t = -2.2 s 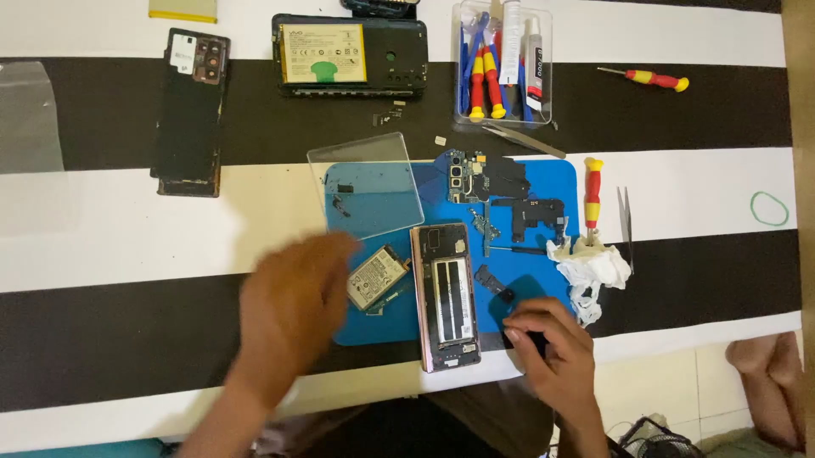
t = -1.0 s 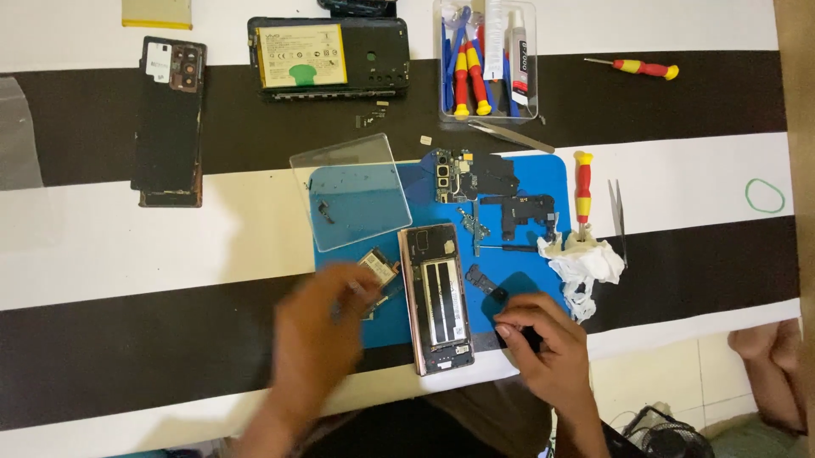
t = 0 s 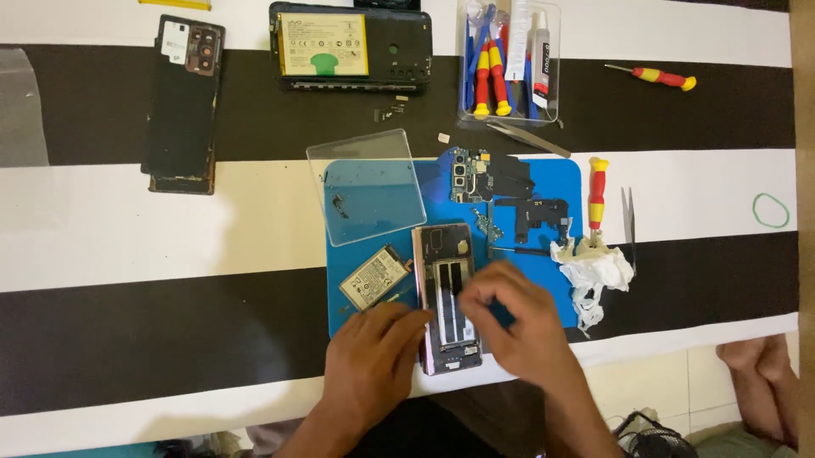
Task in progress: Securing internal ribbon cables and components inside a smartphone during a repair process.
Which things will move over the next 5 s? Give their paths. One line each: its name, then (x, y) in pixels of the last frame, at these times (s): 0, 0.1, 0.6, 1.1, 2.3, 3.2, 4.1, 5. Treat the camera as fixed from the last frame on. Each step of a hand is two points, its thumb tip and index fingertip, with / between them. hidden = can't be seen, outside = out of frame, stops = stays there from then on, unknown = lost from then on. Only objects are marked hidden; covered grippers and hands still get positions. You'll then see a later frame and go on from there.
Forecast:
small black phone component: (450, 322) (446, 312) (428, 269) (425, 269) (426, 330) (417, 337) (416, 343) (434, 299)
left hand: (419, 332)/(425, 316) (417, 322)/(432, 308) (426, 321)/(431, 304) (426, 321)/(432, 304) (413, 337)/(418, 333) (409, 335)/(415, 336) (419, 340)/(416, 347) (420, 321)/(423, 311)
right hand: (465, 304)/(465, 308) (449, 281)/(450, 282) (436, 267)/(436, 273) (433, 267)/(434, 272) (446, 328)/(441, 336) (431, 344)/(425, 350) (421, 346)/(420, 333) (449, 314)/(450, 299)

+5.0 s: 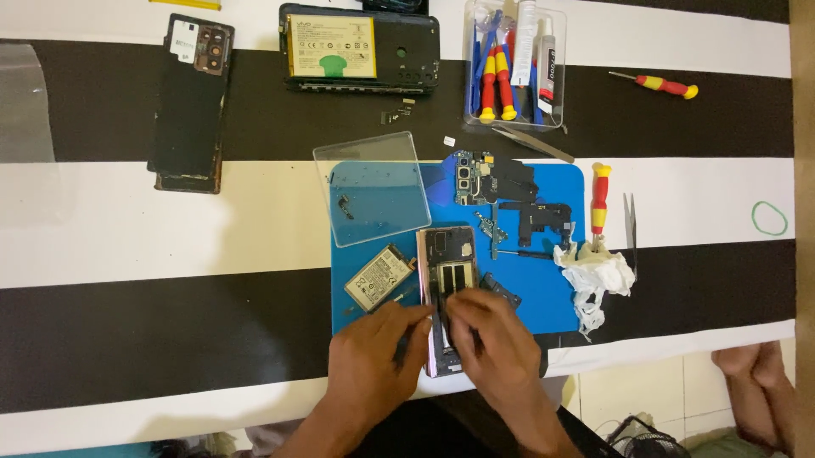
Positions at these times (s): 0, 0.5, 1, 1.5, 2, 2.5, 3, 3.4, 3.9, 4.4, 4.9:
small black phone component: (441, 302) (430, 285) hidden hidden hidden (435, 272) (434, 274) hidden hidden hidden hidden
left hand: (425, 323)/(428, 314) (426, 315)/(427, 299) (427, 317)/(428, 300) (430, 319)/(429, 304) (429, 314)/(425, 320) (430, 316)/(422, 326) (433, 324)/(427, 297) (435, 324)/(427, 292) (436, 324)/(425, 295) (437, 320)/(430, 292) (436, 320)/(433, 289)
right hand: (454, 317)/(455, 302) (438, 292)/(438, 277) (442, 290)/(436, 277) (445, 280)/(435, 272) (454, 286)/(444, 287) (450, 278)/(441, 274) (447, 280)/(441, 265) (445, 294)/(437, 272) (443, 275)/(432, 268) (442, 291)/(433, 268) (454, 287)/(437, 268)

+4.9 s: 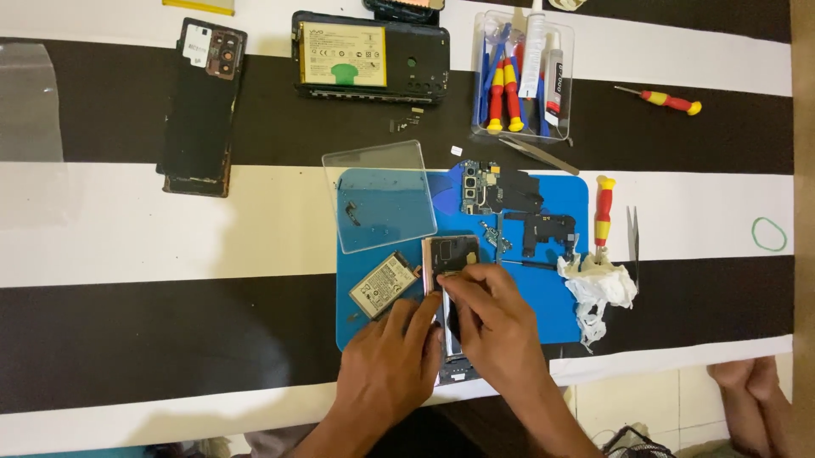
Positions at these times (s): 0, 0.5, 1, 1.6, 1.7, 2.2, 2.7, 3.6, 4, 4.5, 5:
black L-shaped plastic phone cover: (456, 368) (456, 368) (456, 368) (456, 368) (456, 368) (456, 368) (458, 371) (459, 379) (484, 362) (489, 357) (497, 347)
left hand: (440, 329)/(437, 298) (439, 330)/(438, 294) (440, 334)/(438, 300) (441, 337)/(437, 307) (442, 335)/(439, 300) (442, 335)/(434, 297) (439, 337)/(435, 302) (433, 338)/(434, 310) (445, 311)/(430, 279) (442, 293)/(428, 267) (434, 291)/(434, 274)
right hand: (459, 296)/(442, 278) (452, 307)/(440, 278) (459, 300)/(446, 284) (451, 312)/(440, 280) (451, 315)/(442, 278) (454, 307)/(449, 288) (469, 389)/(472, 356) (468, 389)/(467, 377) (497, 378)/(498, 364) (497, 374)/(493, 357) (503, 372)/(496, 344)

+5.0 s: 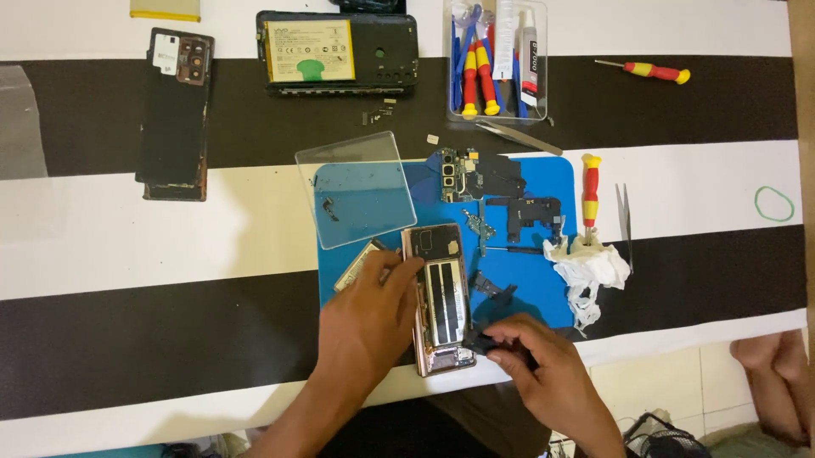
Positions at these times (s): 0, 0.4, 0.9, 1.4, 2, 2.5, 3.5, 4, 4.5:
black L-shaped plastic phone cover: (481, 333) (478, 326) (476, 326) (479, 325) (474, 325) (474, 325) (474, 323) (492, 316) (476, 319)
left hand: (414, 281)/(414, 263) (405, 304)/(421, 271) (411, 296)/(420, 269) (408, 297)/(422, 278) (416, 308)/(422, 283) (424, 311)/(421, 290) (423, 313)/(429, 280) (416, 321)/(424, 280) (411, 289)/(415, 273)
right hand: (493, 359)/(486, 331) (493, 352)/(488, 325) (488, 353)/(484, 323) (480, 363)/(481, 326) (478, 365)/(478, 329) (479, 363)/(479, 330) (469, 358)/(478, 324) (490, 351)/(497, 319) (480, 355)/(483, 318)

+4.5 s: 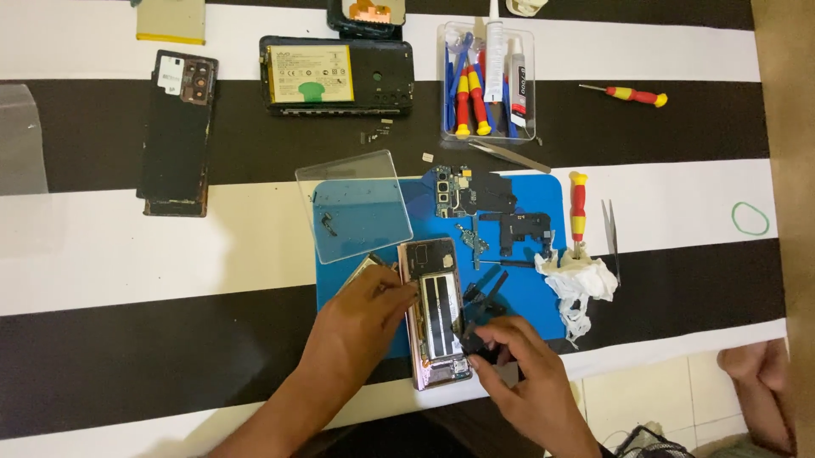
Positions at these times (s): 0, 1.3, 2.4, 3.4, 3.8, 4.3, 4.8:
black L-shaped plastic phone cover: (471, 331) (486, 272) (477, 274) stops
right hand: (476, 367)/(478, 330) (445, 324)/(454, 301) (427, 305)/(424, 296) (421, 309)/(420, 296) (422, 306)/(417, 294) (421, 305)/(419, 296) (424, 299)/(421, 293)

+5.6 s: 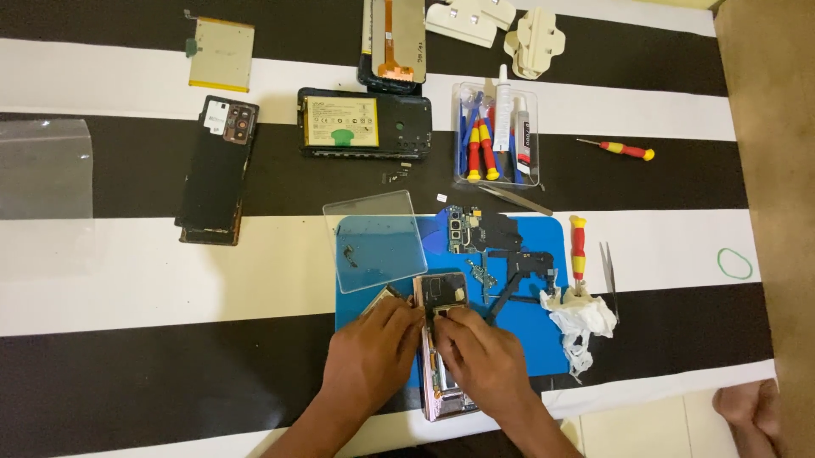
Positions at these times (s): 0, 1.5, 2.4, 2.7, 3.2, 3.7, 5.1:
left hand: (417, 320)/(416, 320) (418, 324)/(417, 319) (417, 322)/(418, 322) (417, 322)/(418, 319) (418, 326)/(419, 324) (406, 336)/(424, 318) (405, 342)/(425, 313)
right hand: (439, 327)/(441, 320) (431, 340)/(431, 330) (436, 332)/(436, 322) (434, 339)/(430, 320) (432, 344)/(432, 325) (431, 345)/(431, 324) (434, 334)/(431, 311)

